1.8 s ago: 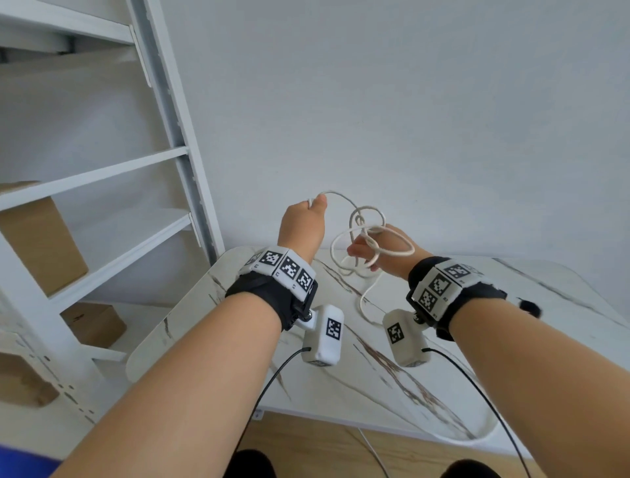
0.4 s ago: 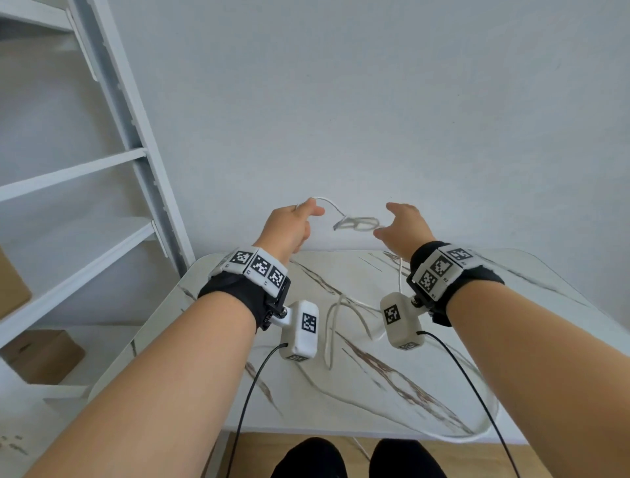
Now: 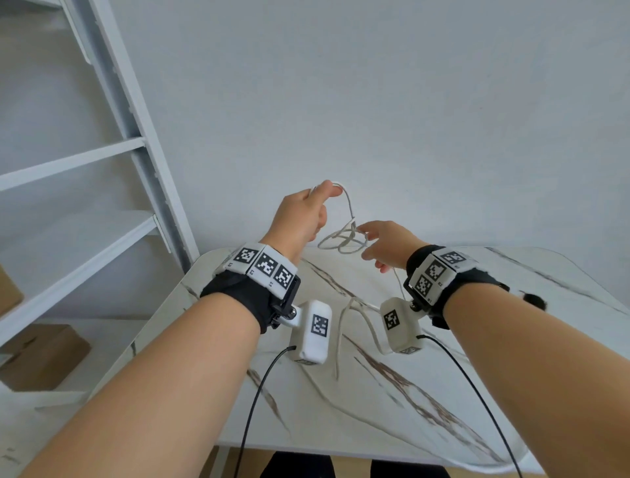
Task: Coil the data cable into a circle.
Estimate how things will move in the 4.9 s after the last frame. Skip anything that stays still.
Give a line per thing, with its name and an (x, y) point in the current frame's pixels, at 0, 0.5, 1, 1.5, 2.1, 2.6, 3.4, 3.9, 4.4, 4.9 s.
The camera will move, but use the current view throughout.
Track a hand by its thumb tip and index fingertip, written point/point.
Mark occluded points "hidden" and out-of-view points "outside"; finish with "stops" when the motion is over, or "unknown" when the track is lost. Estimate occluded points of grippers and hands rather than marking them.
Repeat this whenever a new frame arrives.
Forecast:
white data cable: (346, 235) (353, 238) (364, 214) (344, 214) (319, 230) (320, 213) (320, 219) (326, 209) (305, 222) (315, 208)
left hand: (329, 186)/(341, 193) (344, 194)/(342, 215) (372, 233)/(369, 227) (328, 202)/(328, 205) (299, 197)/(296, 205) (277, 206)/(275, 217) (266, 210)/(268, 224) (278, 219)/(275, 231) (258, 209)/(257, 222) (283, 208)/(286, 218)
right hand: (367, 251)/(357, 233) (377, 237)/(365, 250) (388, 234)/(381, 241) (405, 230)/(391, 231) (349, 272)/(357, 268) (373, 216)/(384, 230) (375, 241)/(380, 240) (394, 177)/(384, 177) (353, 206)/(366, 252) (385, 233)/(384, 235)

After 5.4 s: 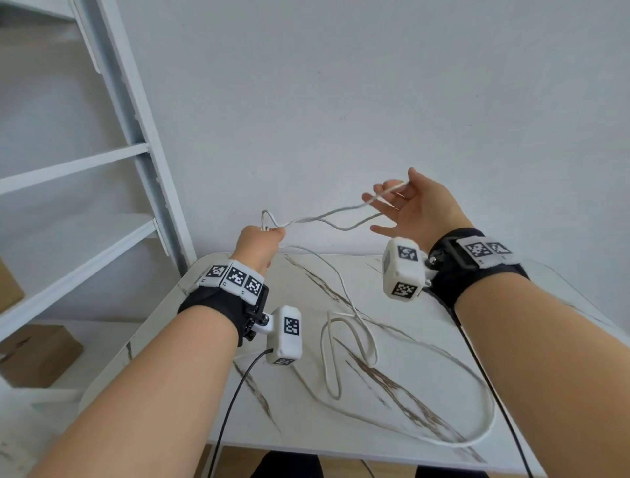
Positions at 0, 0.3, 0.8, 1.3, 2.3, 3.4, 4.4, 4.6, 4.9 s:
white data cable: (317, 219) (311, 228) (305, 217) (308, 217) (322, 249) (309, 228) (292, 195) (305, 204) (321, 216)
left hand: (283, 230)/(276, 240) (283, 215)/(278, 227) (268, 210)/(266, 221) (279, 227)/(274, 234) (292, 221)/(289, 237) (314, 191)/(324, 198) (306, 196)/(313, 203) (322, 207)/(326, 213) (337, 220)/(337, 224)
right hand: (404, 173)/(391, 186) (346, 231)/(350, 259) (348, 215)/(368, 242) (394, 227)/(397, 199) (315, 230)/(323, 251) (336, 254)/(326, 250) (345, 255)/(338, 258) (356, 231)/(353, 236) (363, 229)/(362, 235)

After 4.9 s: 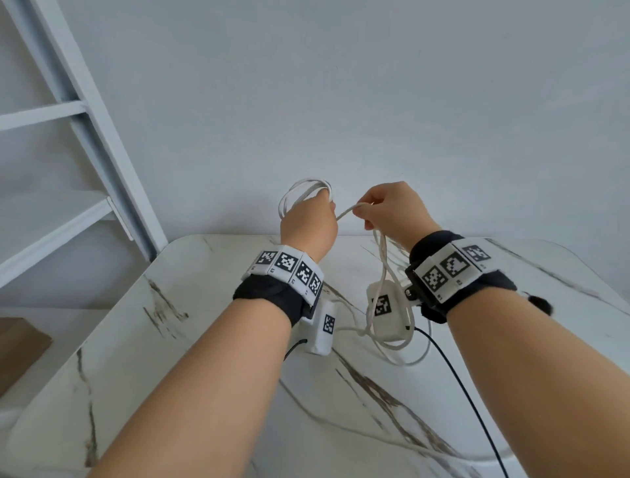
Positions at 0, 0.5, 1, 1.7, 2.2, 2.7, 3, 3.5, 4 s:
white data cable: (307, 193) (325, 201) (314, 191) (330, 193) (284, 188) (294, 184) (303, 182) (324, 194) (328, 205)
left hand: (327, 198)/(327, 202) (356, 218)/(349, 224) (340, 198)/(333, 209) (336, 176)/(343, 191) (305, 188)/(303, 197) (314, 185)/(310, 194) (324, 184)/(322, 195) (343, 194)/(340, 206) (342, 201)/(346, 215)
right hand: (359, 209)/(358, 216) (366, 209)/(386, 224) (349, 203)/(363, 218) (409, 181)/(397, 201) (369, 193)/(373, 205) (338, 229)/(344, 235) (345, 236)/(352, 242) (376, 208)/(373, 212) (364, 196)/(369, 189)

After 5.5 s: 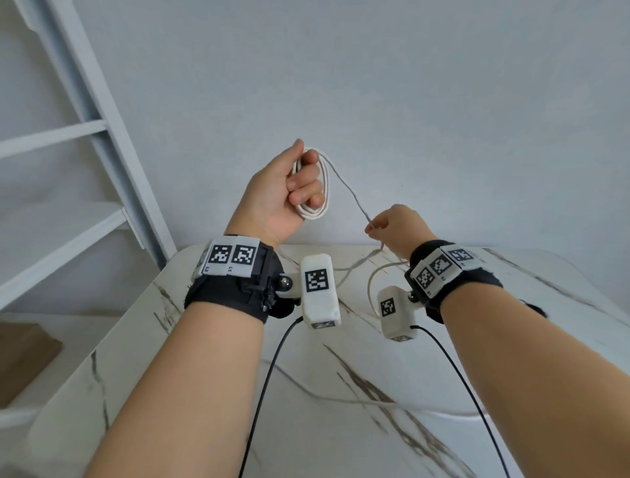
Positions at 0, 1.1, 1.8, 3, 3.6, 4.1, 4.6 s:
white data cable: (315, 187) (262, 164) (282, 193) (274, 192) (277, 194) (315, 206) (304, 206)
left hand: (304, 144)/(314, 161) (291, 170)/(283, 149) (319, 222)/(303, 211) (283, 188)/(276, 206) (285, 199)/(274, 207) (319, 220)/(322, 239) (312, 160)/(324, 182)
right hand: (372, 230)/(370, 237) (331, 232)/(329, 234) (345, 202)/(343, 201) (384, 241)/(376, 241) (375, 207)/(354, 214) (370, 195)/(366, 201) (373, 227)/(365, 230)

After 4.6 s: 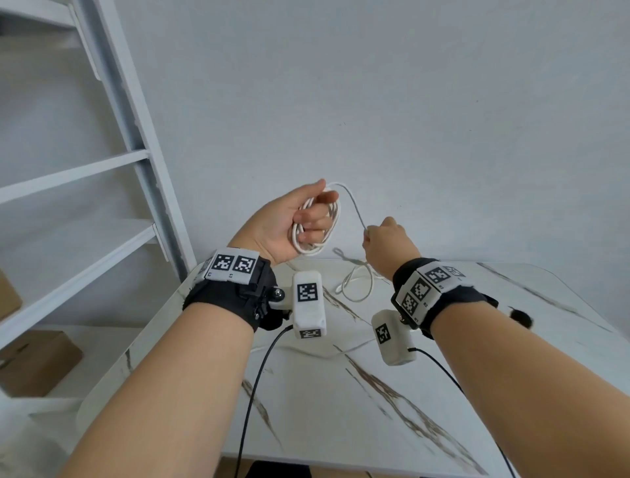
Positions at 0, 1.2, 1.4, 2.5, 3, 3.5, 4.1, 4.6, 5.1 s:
white data cable: (317, 222) (275, 197) (283, 203) (298, 195) (300, 198) (313, 224) (320, 213) (299, 210) (278, 191)
left hand: (326, 184)/(336, 202) (295, 200)/(305, 206) (305, 213)/(302, 218) (286, 195)/(289, 214) (276, 199)/(281, 216) (316, 221)/(325, 252) (321, 175)/(340, 194) (292, 172)/(308, 177) (300, 187)/(305, 194)
right hand: (375, 241)/(369, 244) (344, 258)/(332, 263) (353, 243)/(347, 249) (387, 210)/(383, 204) (412, 215)/(408, 208) (389, 208)/(384, 227) (372, 243)/(358, 246) (329, 273)/(331, 284) (330, 263)/(330, 270)

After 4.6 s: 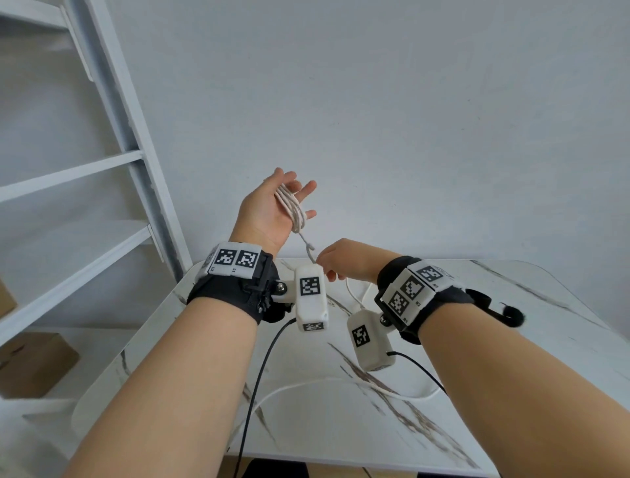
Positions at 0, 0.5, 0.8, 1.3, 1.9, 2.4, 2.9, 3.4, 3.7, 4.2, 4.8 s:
white data cable: (292, 209) (271, 191) (281, 207) (315, 241) (281, 210) (298, 214) (299, 202) (275, 199) (285, 208) (277, 206) (273, 198)
left hand: (285, 171)/(300, 176) (293, 186)/(299, 193) (304, 214)/(303, 237) (340, 236)/(328, 260) (284, 173)/(303, 187) (298, 176)/(314, 197) (303, 177)/(306, 175) (298, 213)/(293, 204) (322, 232)/(301, 218) (291, 219)/(289, 225) (285, 209)/(285, 213)
right hand: (322, 271)/(324, 282) (323, 261)/(323, 268) (333, 227)/(334, 233) (356, 208)/(366, 210) (365, 249)/(376, 247) (372, 221)/(368, 229) (326, 270)/(317, 261) (360, 231)/(341, 236) (348, 233)/(346, 229) (374, 211)/(364, 216) (374, 246)/(366, 238)

